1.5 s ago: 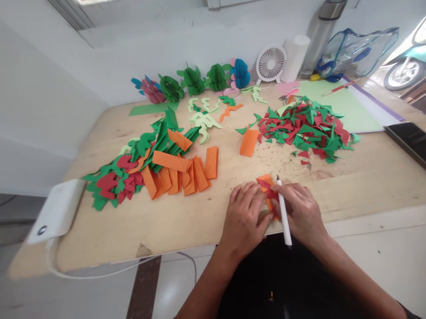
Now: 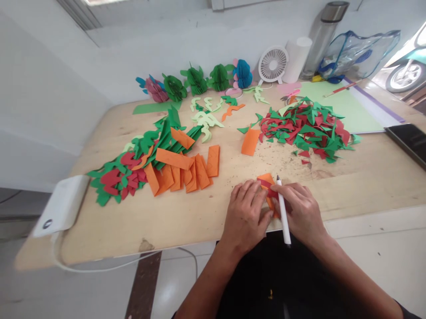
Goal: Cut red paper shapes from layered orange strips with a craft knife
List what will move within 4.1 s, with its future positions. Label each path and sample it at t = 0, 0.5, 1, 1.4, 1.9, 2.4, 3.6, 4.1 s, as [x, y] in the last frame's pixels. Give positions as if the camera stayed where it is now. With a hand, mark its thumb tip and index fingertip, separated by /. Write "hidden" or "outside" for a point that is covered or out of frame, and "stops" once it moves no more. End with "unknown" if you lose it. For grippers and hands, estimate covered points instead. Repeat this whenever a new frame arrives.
white pen-shaped tool: [283, 212] [284, 211] [294, 215] [297, 216] [296, 214] [295, 215] [292, 218] [288, 219]
right hand: [276, 197]/[267, 189] [277, 198]/[269, 192] [280, 197]/[274, 192] [282, 198]/[277, 195] [281, 197]/[277, 195] [280, 197]/[278, 196] [279, 205]/[275, 197] [280, 205]/[273, 198]

